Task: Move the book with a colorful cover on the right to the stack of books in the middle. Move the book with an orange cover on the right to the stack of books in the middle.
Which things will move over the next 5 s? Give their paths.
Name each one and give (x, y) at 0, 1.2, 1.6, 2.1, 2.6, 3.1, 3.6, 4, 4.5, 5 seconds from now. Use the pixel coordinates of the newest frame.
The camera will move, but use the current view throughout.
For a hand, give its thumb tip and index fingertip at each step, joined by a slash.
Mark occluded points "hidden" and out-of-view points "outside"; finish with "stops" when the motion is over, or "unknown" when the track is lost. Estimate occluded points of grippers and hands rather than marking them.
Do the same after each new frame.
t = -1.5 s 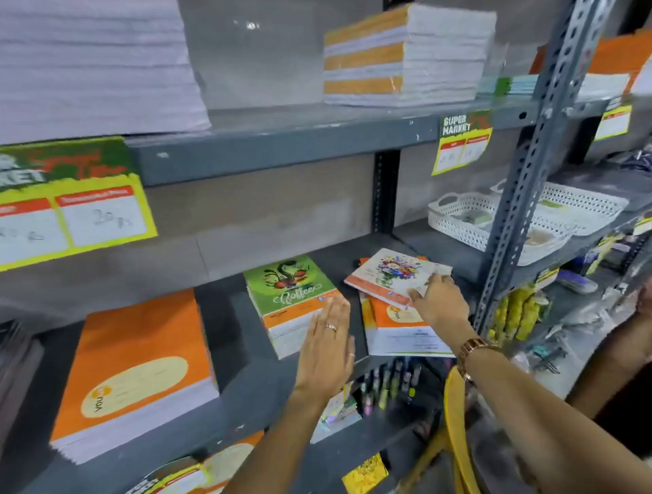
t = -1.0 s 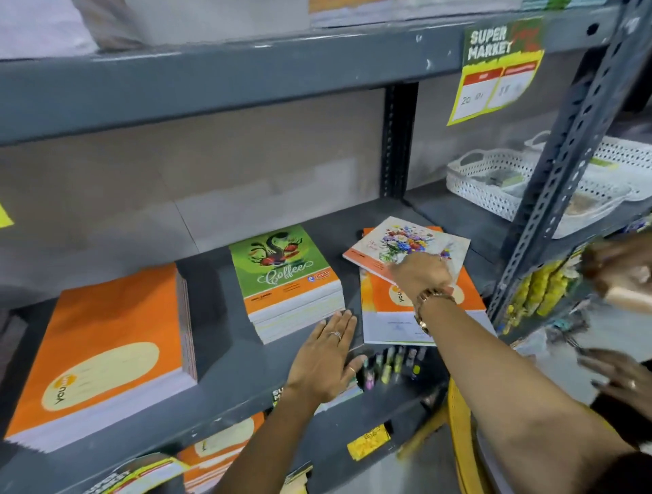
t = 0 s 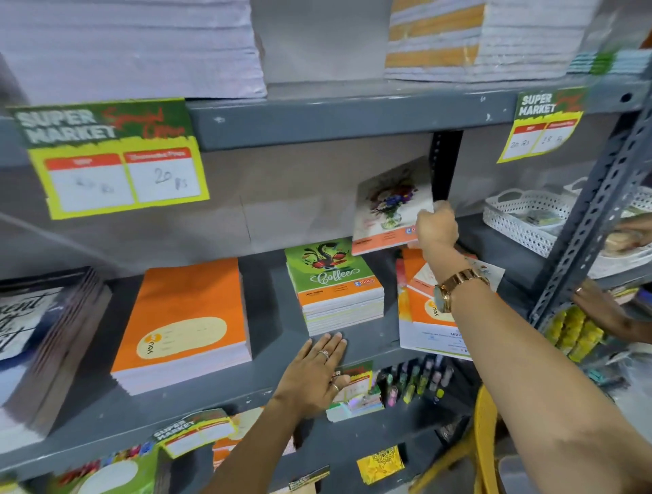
floral cover notebook: (392, 206) (335, 266) (335, 266) (335, 266) (335, 266) hidden hidden hidden hidden hidden
floral cover notebook: (475, 275) (457, 275) (458, 276) (458, 273) (421, 220) (337, 261) stops
orange cover notebook: (432, 287) (432, 287) (432, 287) (432, 287) (432, 287) (432, 287) (432, 287) (432, 287) (458, 284) (469, 280)
left hand: (348, 372)/(347, 333) (381, 363)/(378, 327) (393, 353)/(388, 319) (393, 353)/(387, 319) (373, 366)/(369, 330) (333, 379)/(333, 342) (333, 381)/(332, 342) (337, 377)/(334, 339) (394, 343)/(385, 318) (431, 319)/(409, 299)
right hand: (428, 214)/(433, 205) (458, 293)/(465, 299) (442, 282)/(473, 299) (470, 287)/(493, 290) (455, 239)/(454, 235) (381, 263)/(379, 262) (386, 261)/(386, 262) (397, 263)/(404, 261) (484, 307)/(497, 315) (483, 316)/(514, 324)

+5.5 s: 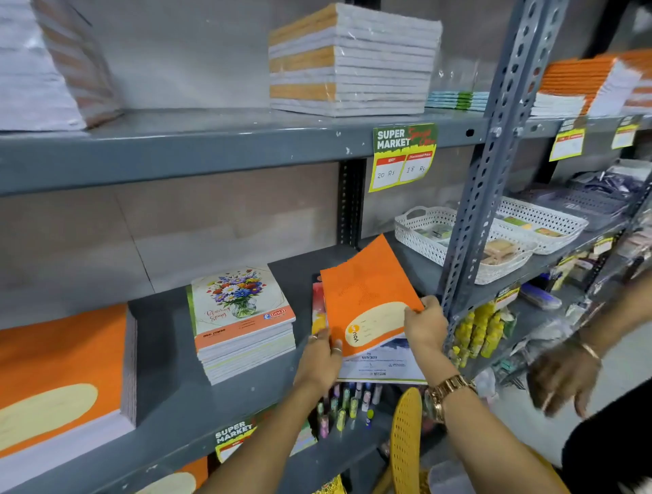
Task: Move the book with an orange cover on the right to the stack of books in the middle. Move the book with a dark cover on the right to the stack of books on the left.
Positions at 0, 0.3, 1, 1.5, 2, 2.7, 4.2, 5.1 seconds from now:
orange cover notebook: (370, 295) (347, 262) (95, 313) (10, 374) (22, 380) (31, 381) stops
dark 'Present is a gift' notebook: (377, 359) (377, 359) (377, 359) (377, 359) (377, 359) (377, 359) (363, 287) outside
left hand: (336, 338)/(333, 329) (313, 300)/(311, 296) (65, 362)/(52, 357) outside outside (130, 358)/(126, 349) (308, 334)/(311, 326) outside
right hand: (414, 310)/(414, 309) (402, 279)/(405, 280) (175, 326)/(178, 317) (102, 379)/(118, 369) (107, 383)/(111, 387) (278, 330)/(266, 329) (418, 301)/(425, 303) (36, 355)/(60, 353)

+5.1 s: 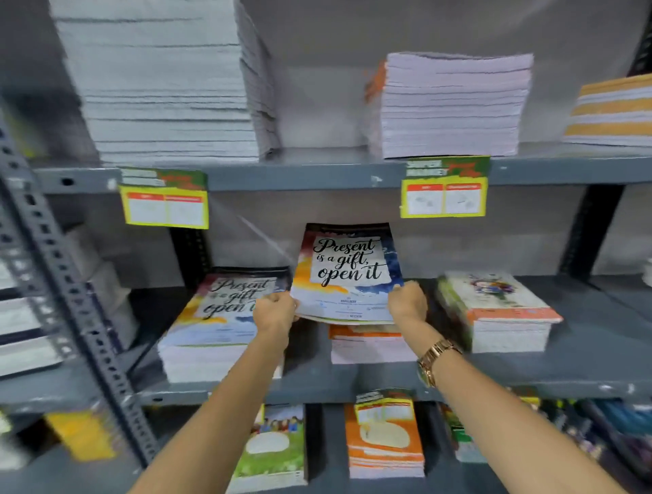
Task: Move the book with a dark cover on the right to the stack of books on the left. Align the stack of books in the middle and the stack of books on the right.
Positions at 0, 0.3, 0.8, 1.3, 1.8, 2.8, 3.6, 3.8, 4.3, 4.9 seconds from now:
orange cover notebook: (365, 329) (365, 329) (365, 329) (365, 329) (365, 329) (365, 329) (365, 329) (365, 329) (365, 329) (370, 303)
dark 'Present is a gift' notebook: (346, 272) (271, 282) (237, 299) (235, 299) (234, 302) stops
left hand: (290, 304)/(293, 303) (199, 316)/(208, 316) (164, 331)/(176, 327) (193, 340)/(198, 319) (191, 346)/(198, 319) (191, 347)/(196, 324) (226, 343)/(222, 317) (260, 336)/(254, 309) (346, 340)/(345, 310) (353, 335)/(350, 315)
right hand: (399, 287)/(400, 292) (315, 291)/(313, 299) (274, 327)/(276, 325) (240, 342)/(247, 316) (244, 342)/(245, 318) (244, 341)/(242, 318) (299, 336)/(313, 305) (337, 338)/(348, 310) (400, 338)/(399, 313) (404, 339)/(395, 312)

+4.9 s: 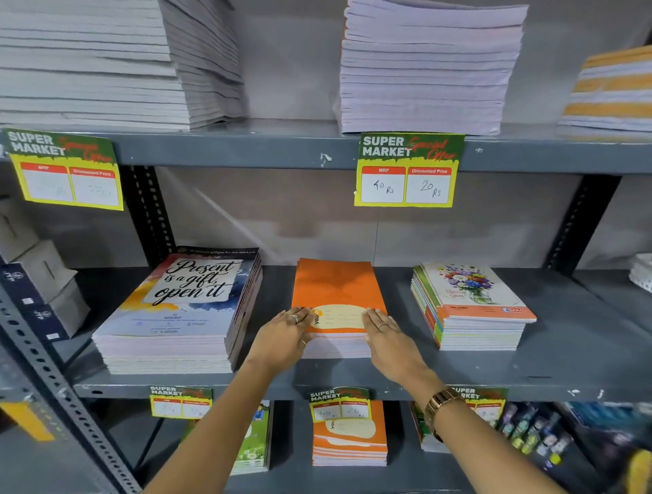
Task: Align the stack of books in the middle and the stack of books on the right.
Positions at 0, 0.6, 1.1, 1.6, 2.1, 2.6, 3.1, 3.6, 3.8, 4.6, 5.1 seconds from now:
left hand: (314, 329)/(314, 306) (317, 335)/(313, 306) (314, 337)/(309, 310) (317, 338)/(306, 312) (314, 340)/(305, 315) (320, 341)/(310, 306) (381, 326)/(369, 294) (459, 322)/(450, 290) (459, 317)/(455, 292) (450, 319)/(451, 296) (446, 320)/(448, 296)
right hand: (370, 334)/(363, 305) (381, 340)/(359, 303) (382, 340)/(358, 304) (372, 334)/(359, 308) (373, 335)/(359, 308) (366, 337)/(362, 307) (451, 320)/(458, 286) (514, 324)/(508, 293) (523, 330)/(501, 292) (510, 319)/(511, 295) (509, 318)/(507, 293)

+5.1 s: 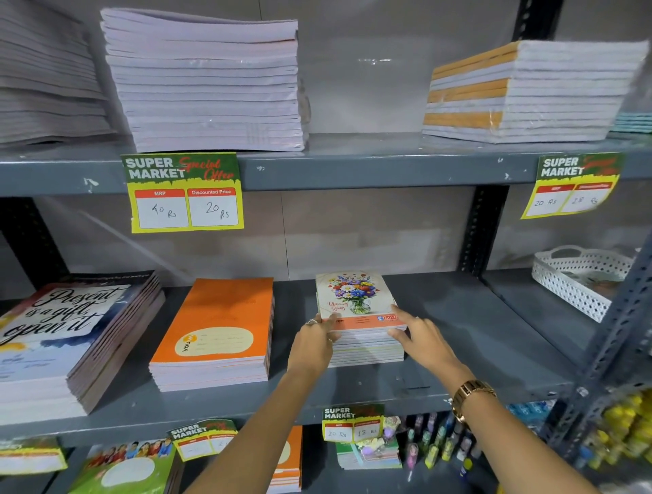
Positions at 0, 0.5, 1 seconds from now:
right hand: (390, 328)/(394, 302) (392, 327)/(395, 303) (382, 326)/(378, 304)

